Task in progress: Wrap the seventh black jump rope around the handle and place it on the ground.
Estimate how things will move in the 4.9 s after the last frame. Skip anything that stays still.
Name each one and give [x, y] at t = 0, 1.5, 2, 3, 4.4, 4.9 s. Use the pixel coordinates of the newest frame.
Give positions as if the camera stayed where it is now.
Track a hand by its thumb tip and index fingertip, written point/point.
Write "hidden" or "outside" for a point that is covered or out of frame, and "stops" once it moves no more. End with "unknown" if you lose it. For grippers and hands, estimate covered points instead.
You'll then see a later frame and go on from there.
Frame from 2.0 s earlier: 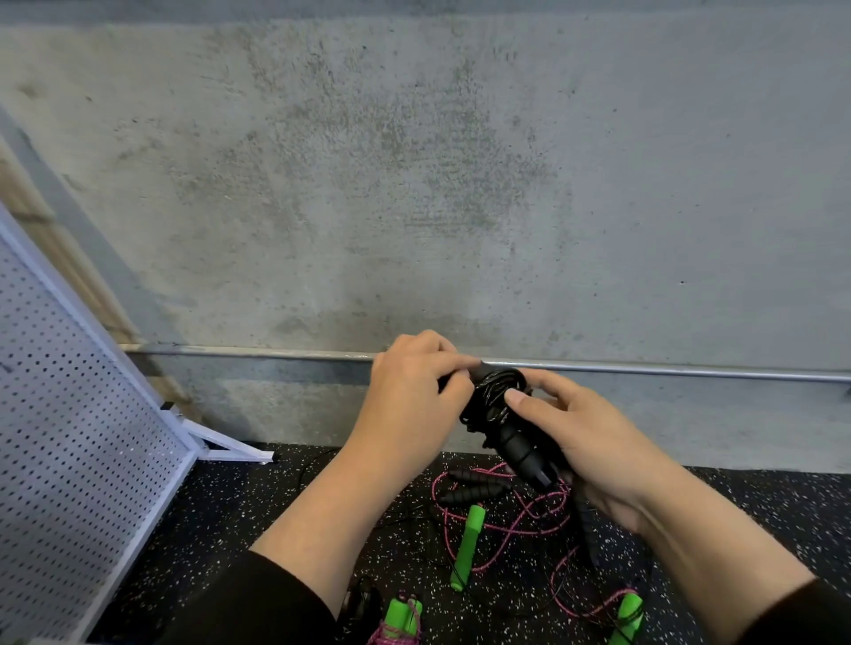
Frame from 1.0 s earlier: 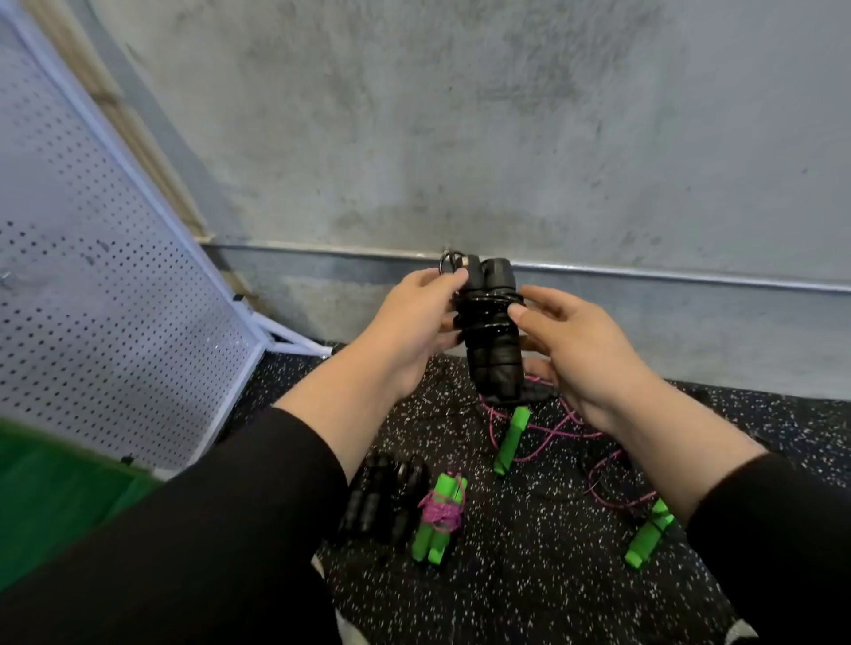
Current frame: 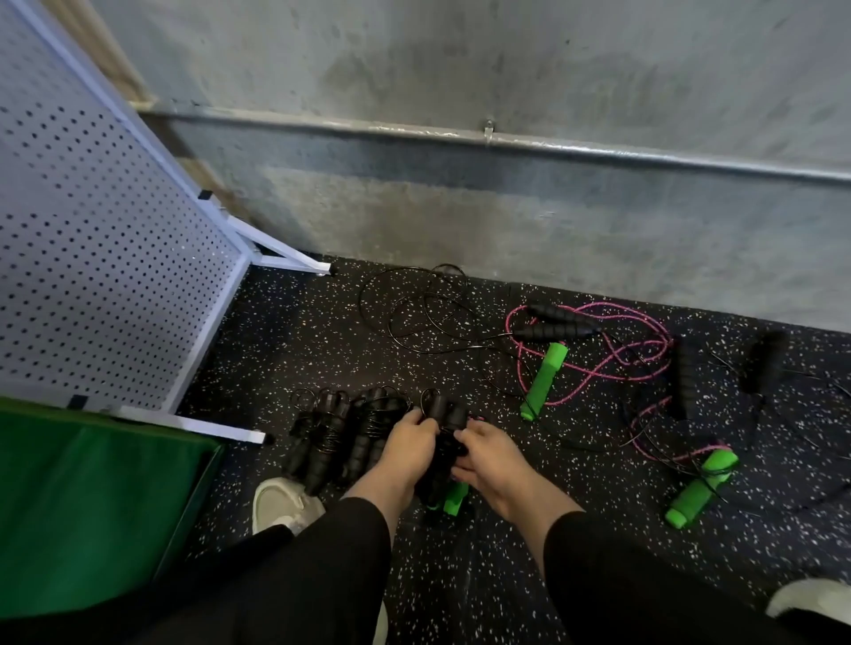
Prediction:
black jump rope with foam handles: [441, 439] hidden hidden [479, 501] stops
black jump rope with foam handles: [683, 379] [683, 379] [687, 365] outside outside outside
left hand: [435, 430]/[447, 426] [554, 358]/[550, 353] [630, 340]/[621, 334] outside [829, 148]/[822, 187] outside
right hand: [457, 436]/[449, 423] [619, 385]/[627, 377] [668, 395]/[669, 389] outside unknown

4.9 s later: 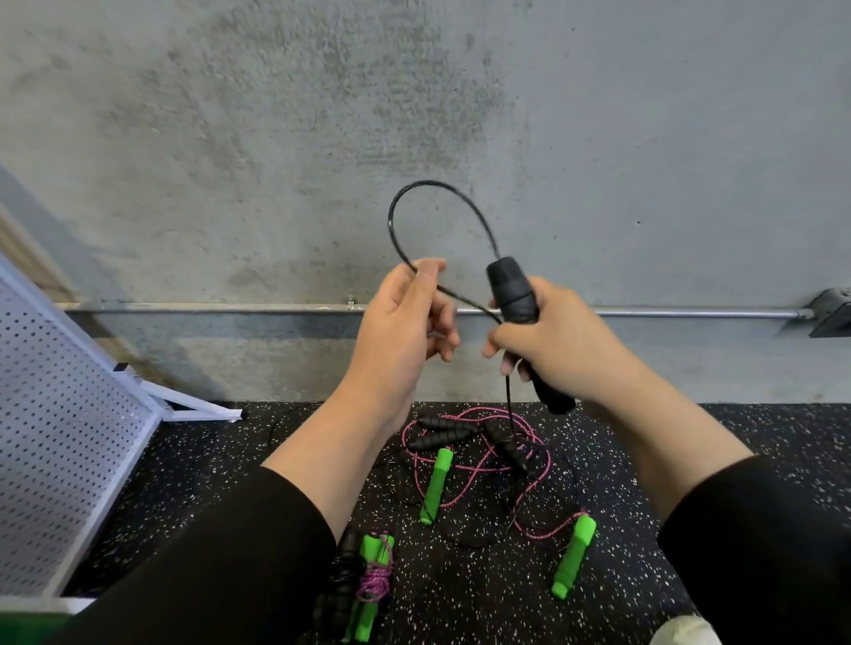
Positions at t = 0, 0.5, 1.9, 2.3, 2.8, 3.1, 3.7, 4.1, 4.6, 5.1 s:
black jump rope with foam handles: [527, 330] [536, 326] [544, 311] [564, 304] [545, 327] [562, 324] [546, 327] [541, 304] [518, 358] [566, 292]
left hand: [433, 272]/[452, 279] [443, 276]/[464, 289] [454, 313]/[477, 297] [497, 333]/[511, 351] [473, 365]/[475, 336] [477, 417]/[472, 393] [453, 296]/[476, 306] [486, 352]/[504, 343] [429, 282]/[452, 281] [498, 374]/[512, 386]
right hand: [499, 341]/[495, 309] [498, 332]/[498, 300] [503, 311]/[508, 278] [520, 297]/[526, 266] [523, 333]/[517, 308] [536, 325]/[529, 296] [503, 320]/[509, 293] [502, 298]/[511, 266] [470, 360]/[481, 339] [521, 272]/[545, 252]

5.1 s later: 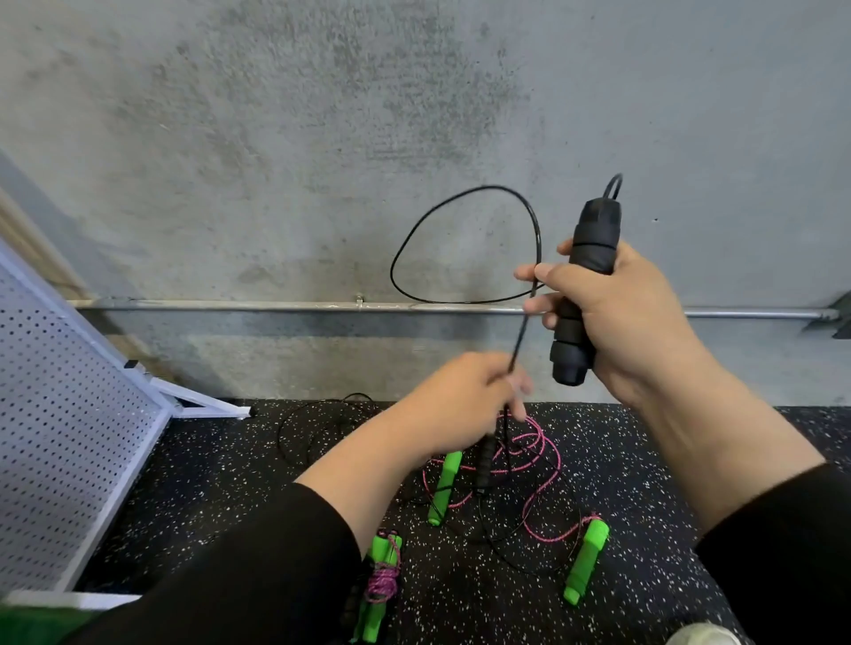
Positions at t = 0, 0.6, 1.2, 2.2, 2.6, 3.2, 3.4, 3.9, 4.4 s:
black jump rope with foam handles: [585, 293] [564, 301] [526, 336] [561, 300] [552, 333] [563, 301] [554, 324] [557, 302] [525, 352]
left hand: [512, 376]/[526, 389] [500, 364]/[521, 366] [428, 265]/[456, 260] [477, 338]/[501, 318] [432, 277]/[456, 280] [524, 388]/[538, 403] [450, 290]/[472, 298] [503, 363]/[517, 361] [445, 280]/[470, 282]
right hand: [537, 271]/[563, 250] [518, 294]/[533, 263] [487, 334]/[493, 304] [515, 290]/[527, 255] [499, 319]/[515, 301] [517, 288]/[531, 258] [496, 315]/[512, 287] [513, 294]/[522, 257] [487, 352]/[485, 317]

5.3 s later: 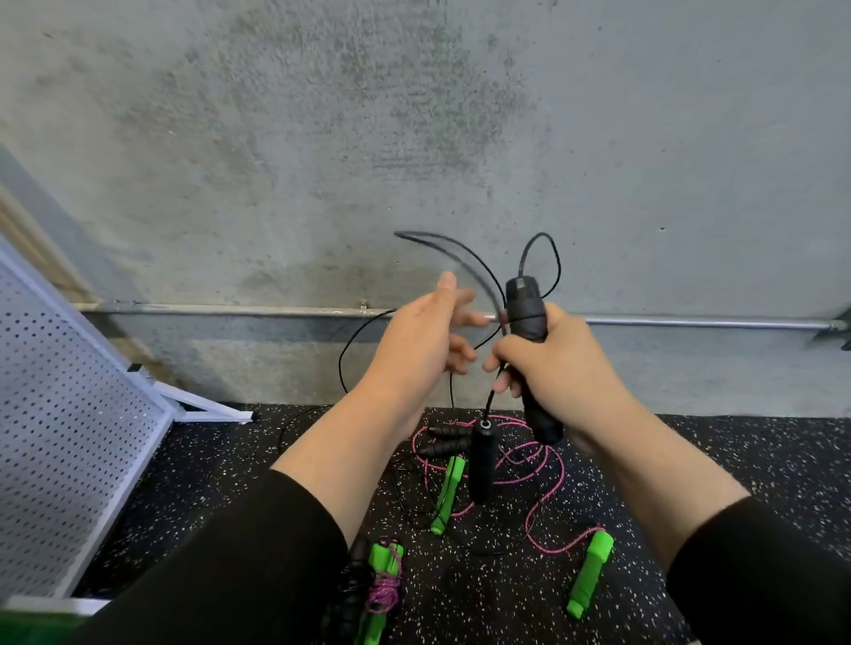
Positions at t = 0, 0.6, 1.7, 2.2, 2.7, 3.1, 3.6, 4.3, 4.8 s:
black jump rope with foam handles: [532, 356] [528, 346] [520, 394] [534, 406] [550, 394] [559, 362] [533, 372] [591, 292] [553, 320]
left hand: [451, 283]/[478, 297] [435, 383]/[433, 395] [496, 315]/[494, 347] [506, 298]/[511, 336] [451, 274]/[502, 297] [454, 252]/[506, 256] [407, 244]/[431, 239] [441, 215]/[475, 177] [489, 312]/[491, 351]
right hand: [501, 352]/[497, 323] [479, 309]/[490, 313] [501, 398]/[488, 372] [534, 361]/[477, 398] [556, 354]/[494, 390] [587, 320]/[508, 357] [566, 339]/[502, 383] [628, 261]/[534, 288] [579, 298]/[526, 298]

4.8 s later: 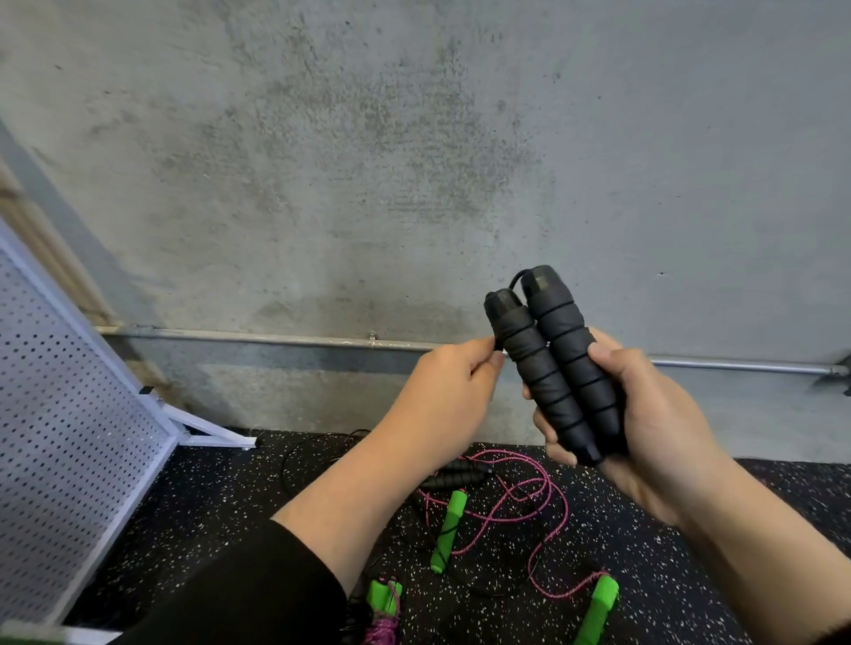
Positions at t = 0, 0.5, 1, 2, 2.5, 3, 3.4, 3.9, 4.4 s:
black jump rope with foam handles: [556, 363] [532, 362] [518, 377] [522, 382] [541, 406] [568, 421] [555, 382] [508, 401] [538, 392]
left hand: [495, 353]/[498, 390] [501, 386]/[508, 409] [495, 347]/[497, 390] [498, 332]/[520, 407] [501, 354]/[513, 382] [519, 385]/[522, 412] [511, 385]/[518, 426] [502, 355]/[500, 397] [500, 348]/[500, 381]
right hand: [580, 344]/[530, 342] [526, 385]/[518, 341] [510, 388]/[537, 325] [544, 416]/[517, 353] [543, 369]/[509, 406] [563, 383]/[525, 418] [543, 381]/[548, 364] [501, 439]/[487, 366] [563, 371]/[510, 399]

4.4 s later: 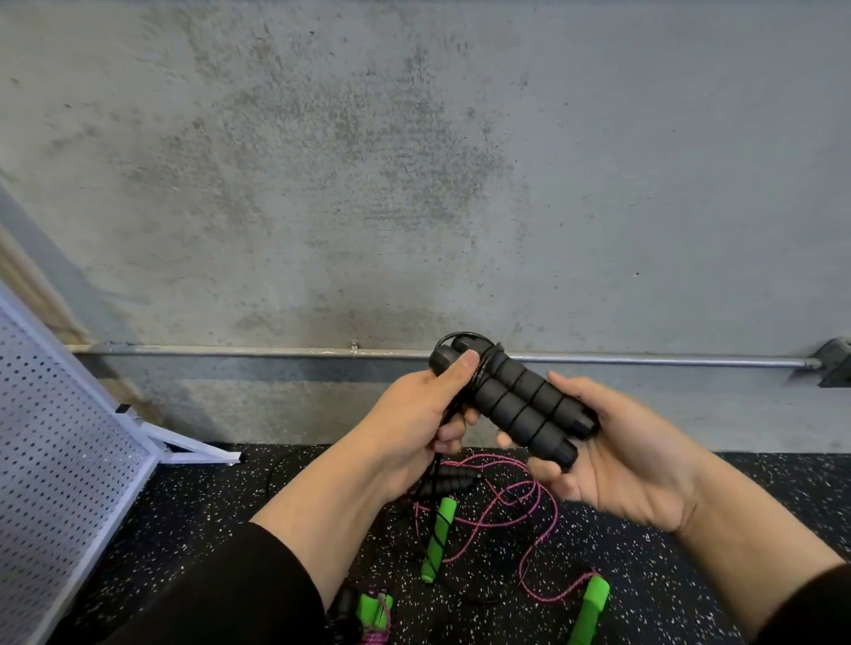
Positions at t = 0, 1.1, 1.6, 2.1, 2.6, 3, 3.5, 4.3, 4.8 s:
black jump rope with foam handles: [513, 399] [477, 379] [514, 350] [488, 372] [488, 365] [528, 342] [484, 375] [521, 344] [487, 375]
left hand: [475, 356]/[477, 389] [465, 356]/[463, 387] [472, 352]/[489, 395] [477, 348]/[484, 393] [476, 355]/[478, 390] [475, 359]/[490, 400] [470, 351]/[460, 383] [471, 346]/[486, 383] [468, 341]/[467, 383]
right hand: [537, 377]/[486, 407] [516, 365]/[519, 348] [556, 349]/[524, 363] [491, 406]/[492, 362] [541, 358]/[487, 392] [558, 354]/[540, 357] [491, 425]/[502, 361] [559, 345]/[529, 356] [492, 426]/[504, 357]

